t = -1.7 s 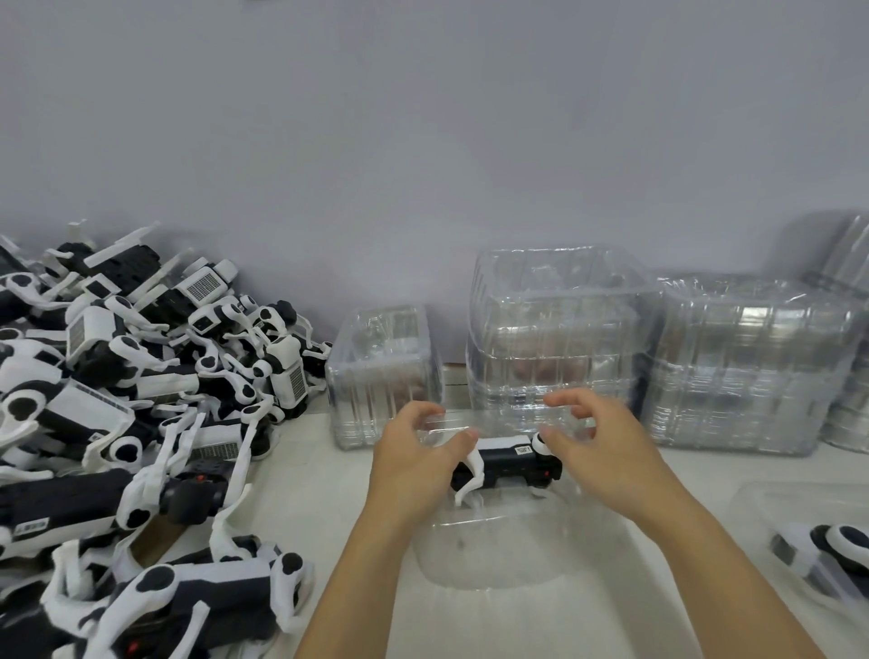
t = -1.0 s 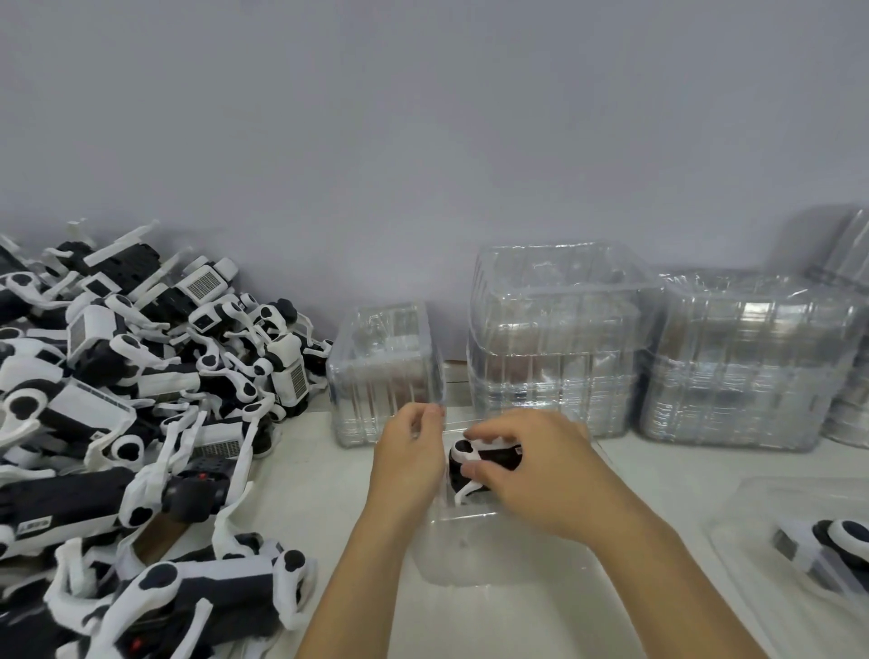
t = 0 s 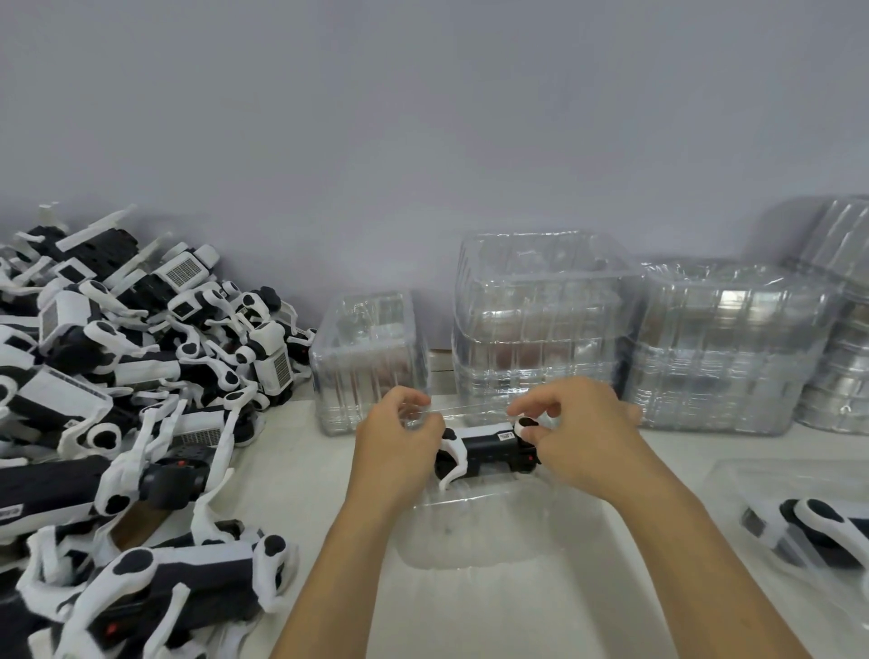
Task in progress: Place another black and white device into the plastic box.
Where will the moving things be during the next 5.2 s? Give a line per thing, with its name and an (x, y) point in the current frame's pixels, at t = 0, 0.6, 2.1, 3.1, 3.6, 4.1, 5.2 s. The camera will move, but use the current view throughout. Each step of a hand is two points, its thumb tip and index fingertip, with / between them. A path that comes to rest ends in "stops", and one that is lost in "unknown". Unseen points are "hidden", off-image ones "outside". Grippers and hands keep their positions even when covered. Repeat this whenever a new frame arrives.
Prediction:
black and white robot dog device: (489, 451) (481, 450) (454, 448) (457, 448) (458, 446) (461, 448) (454, 384)
clear plastic box: (483, 486) (479, 486) (459, 490) (459, 484) (461, 483) (461, 485) (487, 385)
left hand: (434, 409)/(433, 395) (442, 411)/(434, 396) (478, 465)/(405, 391) (500, 510)/(467, 428) (491, 523)/(481, 422) (492, 524)/(476, 433) (466, 436)/(456, 373)
right hand: (518, 425)/(501, 415) (518, 466)/(461, 485) (521, 437)/(547, 442) (518, 431)/(546, 455) (520, 427)/(549, 452) (524, 424)/(550, 450) (600, 332)/(562, 356)

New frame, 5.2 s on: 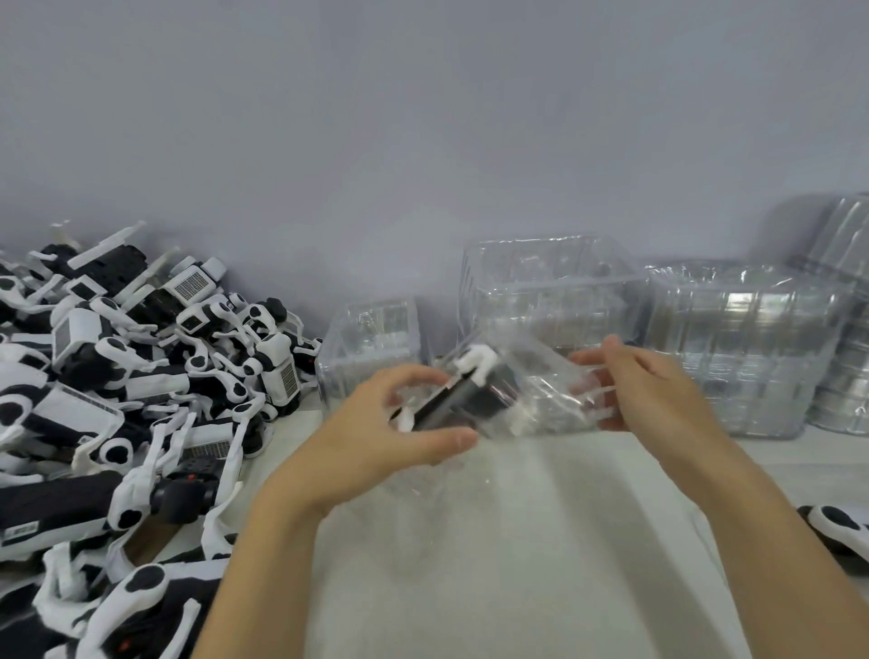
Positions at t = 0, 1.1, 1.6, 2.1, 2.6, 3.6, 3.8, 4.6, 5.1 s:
black and white robot dog device: (459, 394) (427, 334) (425, 333) (449, 346) (470, 362) (485, 361) (471, 376) (516, 377) (526, 383)
clear plastic box: (492, 394) (409, 335) (407, 335) (439, 355) (458, 378) (483, 377) (507, 374) (518, 401) (525, 401)
left hand: (470, 447)/(461, 383) (369, 328)/(431, 349) (371, 331)/(434, 353) (414, 331)/(449, 346) (443, 361)/(466, 355) (498, 393)/(477, 364) (509, 437)/(465, 375) (469, 360)/(420, 343) (469, 357)/(453, 363)
right hand: (605, 338)/(566, 363) (459, 401)/(450, 362) (462, 399)/(450, 359) (490, 334)/(491, 316) (508, 330)/(510, 313) (565, 331)/(541, 305) (601, 339)/(564, 345) (548, 355)/(574, 323) (557, 350)/(562, 351)

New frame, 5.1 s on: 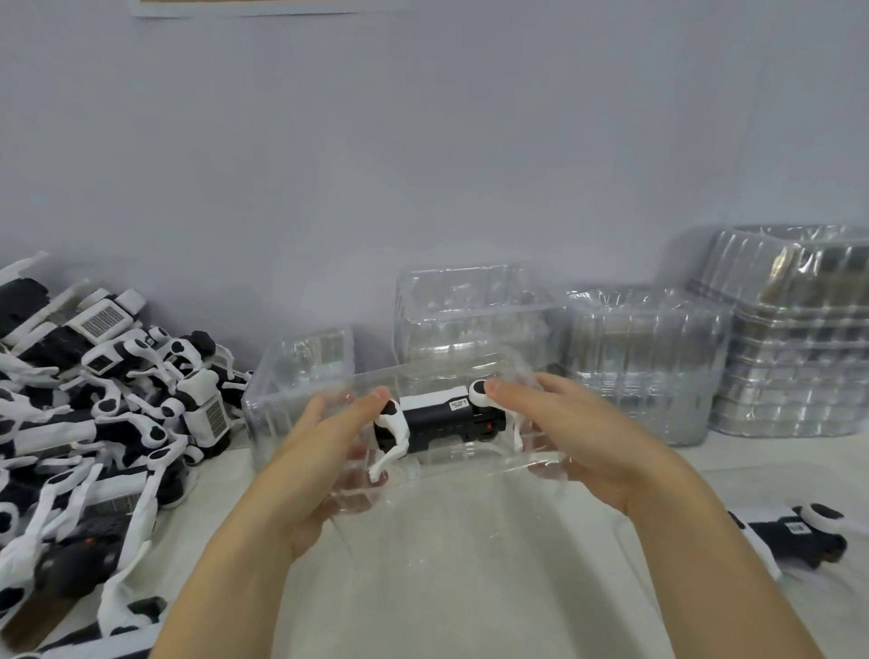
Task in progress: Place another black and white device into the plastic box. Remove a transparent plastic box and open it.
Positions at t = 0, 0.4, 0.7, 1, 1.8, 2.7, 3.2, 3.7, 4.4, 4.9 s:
black and white robot dog device: (441, 420) (626, 397) (839, 415) outside (815, 416) (597, 382) stops
clear plastic box: (445, 435) (611, 422) (824, 447) outside (805, 444) (598, 398) stops
clear plastic box: (474, 303) (474, 303) (474, 303) (474, 303) (474, 303) (474, 303) (451, 307) (387, 279) (431, 407) (438, 415)
clear plastic box: hidden hidden hidden hidden hidden hidden (445, 314) (373, 281) (429, 403) (437, 411)
left hand: (397, 391)/(385, 395) (457, 379)/(503, 390) (610, 389)/(591, 403) (672, 434)/(643, 428) (672, 412)/(618, 406) (365, 448)/(387, 439) (370, 438)/(388, 424) (362, 352)/(365, 341) (380, 372)/(417, 362) (381, 369)/(398, 387)
right hand: (480, 380)/(491, 378) (629, 332)/(619, 339) (802, 343)/(788, 350) (867, 421)/(851, 437) (838, 390)/(815, 410) (486, 308)/(483, 271) (428, 306)/(420, 280) (373, 316)/(396, 249) (451, 347)/(451, 320) (444, 351)/(455, 323)

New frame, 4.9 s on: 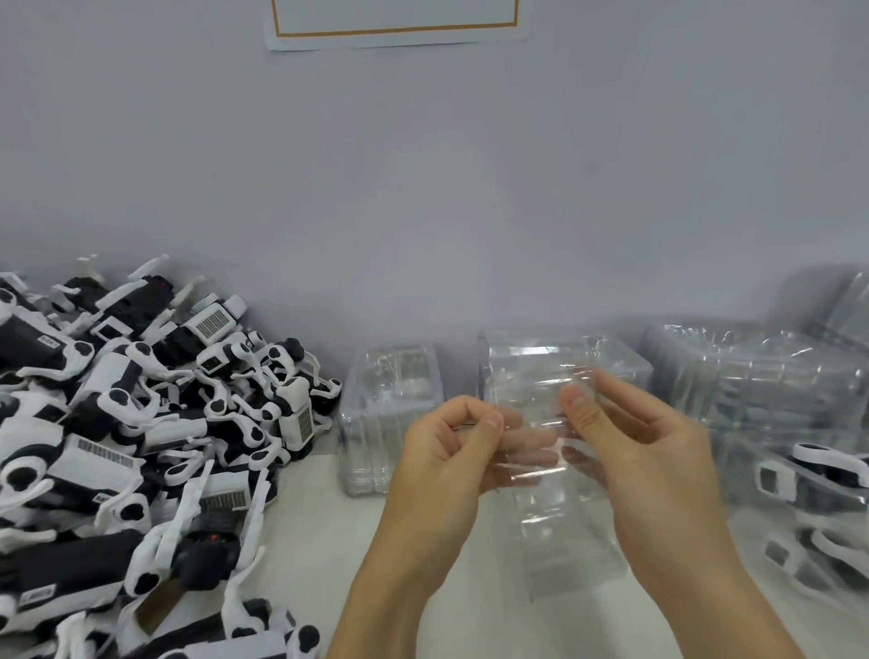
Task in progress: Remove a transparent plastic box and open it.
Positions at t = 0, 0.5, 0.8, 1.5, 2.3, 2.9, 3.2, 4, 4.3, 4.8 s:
clear plastic box: (546, 455) (544, 460) (523, 461) (439, 428) (394, 432) (458, 474) (510, 486) (518, 426) (471, 436) (480, 513)
clear plastic box: (555, 455) (556, 460) (551, 461) (621, 427) (547, 272) (565, 332) stops
left hand: (496, 404)/(513, 425) (500, 429)/(518, 442) (507, 430)/(519, 438) (383, 410)/(402, 403) (318, 445)/(325, 479) (375, 419)/(381, 436) (423, 407)/(445, 423) (444, 414)/(401, 376) (381, 404)/(347, 365) (432, 449)/(415, 427)
right hand: (570, 395)/(573, 362) (558, 394)/(566, 364) (565, 402)/(556, 372) (675, 375)/(669, 366) (546, 262)/(532, 234) (493, 437)/(520, 363) (542, 455)/(557, 414) (546, 426)/(579, 393) (606, 406)/(618, 348) (557, 469)/(549, 431)

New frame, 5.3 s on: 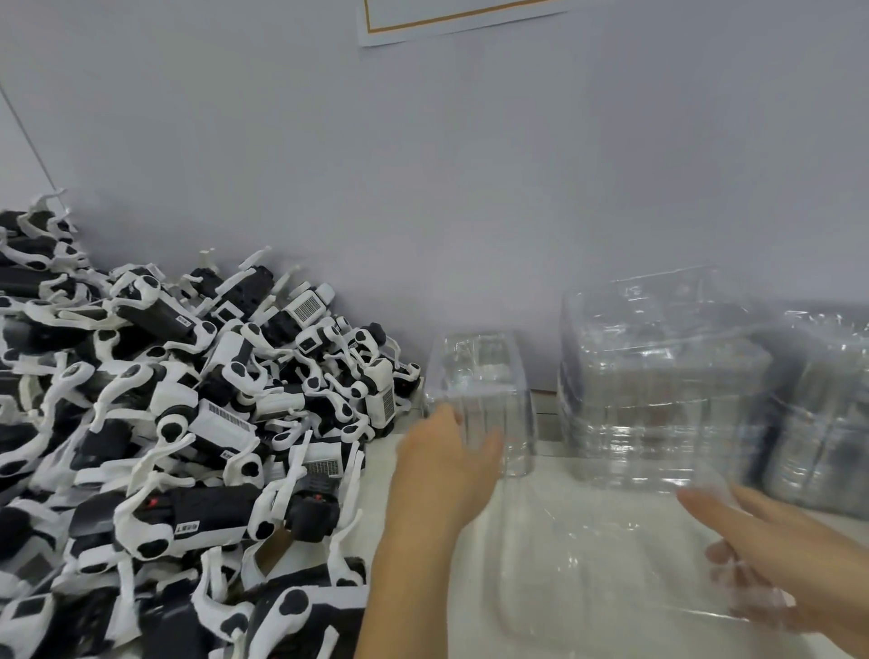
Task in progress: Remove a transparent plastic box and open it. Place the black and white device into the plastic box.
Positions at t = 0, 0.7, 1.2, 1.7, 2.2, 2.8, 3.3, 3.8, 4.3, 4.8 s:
clear plastic box: (625, 564) (635, 564) (644, 566) (642, 569) (620, 557) (620, 557) (542, 558) (657, 582) (642, 563) (638, 558)
black and white robot dog device: (314, 507) (306, 511) (314, 485) (323, 458) (468, 371) (658, 398) (702, 410) (687, 420) (644, 453) (627, 497)
left hand: (492, 422)/(466, 420) (379, 479)/(379, 466) (350, 468)/(350, 444) (312, 420)/(328, 402) (421, 394)/(413, 368) (564, 421)/(604, 411) (458, 456)/(441, 437) (558, 475)/(556, 443) (544, 459)/(553, 458) (537, 457)/(551, 442)
right hand: (693, 488)/(702, 501) (676, 481)/(681, 481) (681, 481)/(692, 483) (677, 483)/(685, 482) (650, 431)/(647, 432) (621, 389)/(598, 397) (656, 387)/(658, 392) (653, 429)/(660, 408) (635, 466)/(634, 465) (635, 504)/(622, 506)

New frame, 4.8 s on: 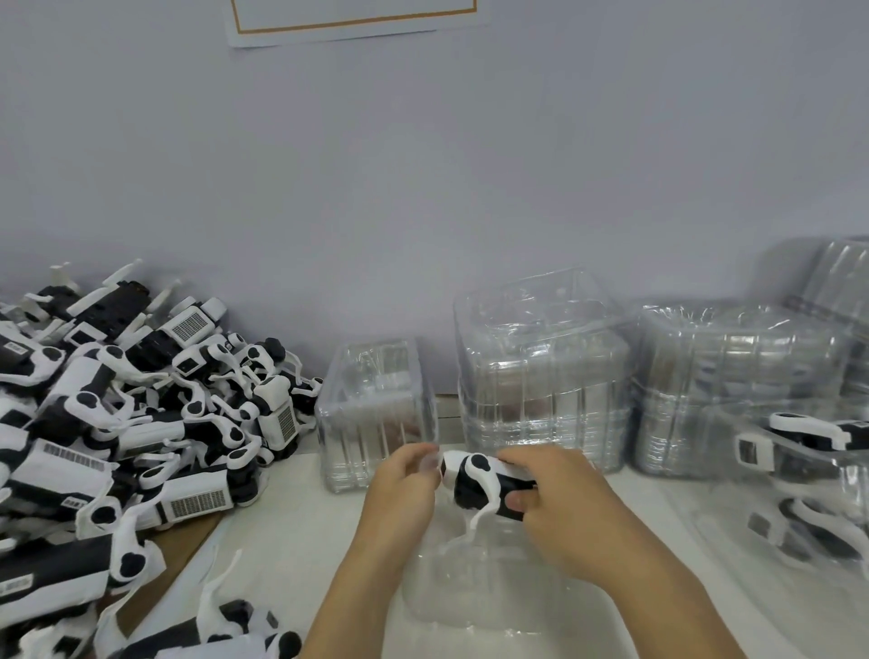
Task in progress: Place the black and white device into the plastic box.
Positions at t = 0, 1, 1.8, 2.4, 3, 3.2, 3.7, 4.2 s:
black and white robot dog device: (505, 488) (493, 497) (487, 509) (501, 512) (505, 509) (505, 509) (493, 506) (493, 509)
left hand: (433, 461)/(446, 443) (433, 473)/(443, 461) (429, 494)/(440, 465) (453, 465)/(442, 453) (462, 466)/(441, 454) (458, 464)/(441, 454) (441, 441)/(444, 452) (439, 452)/(442, 451)
right hand: (519, 494)/(507, 498) (484, 492)/(482, 494) (445, 492)/(452, 486) (507, 465)/(503, 451) (533, 489)/(547, 493) (540, 495)/(548, 504) (449, 493)/(451, 475) (459, 490)/(442, 485)

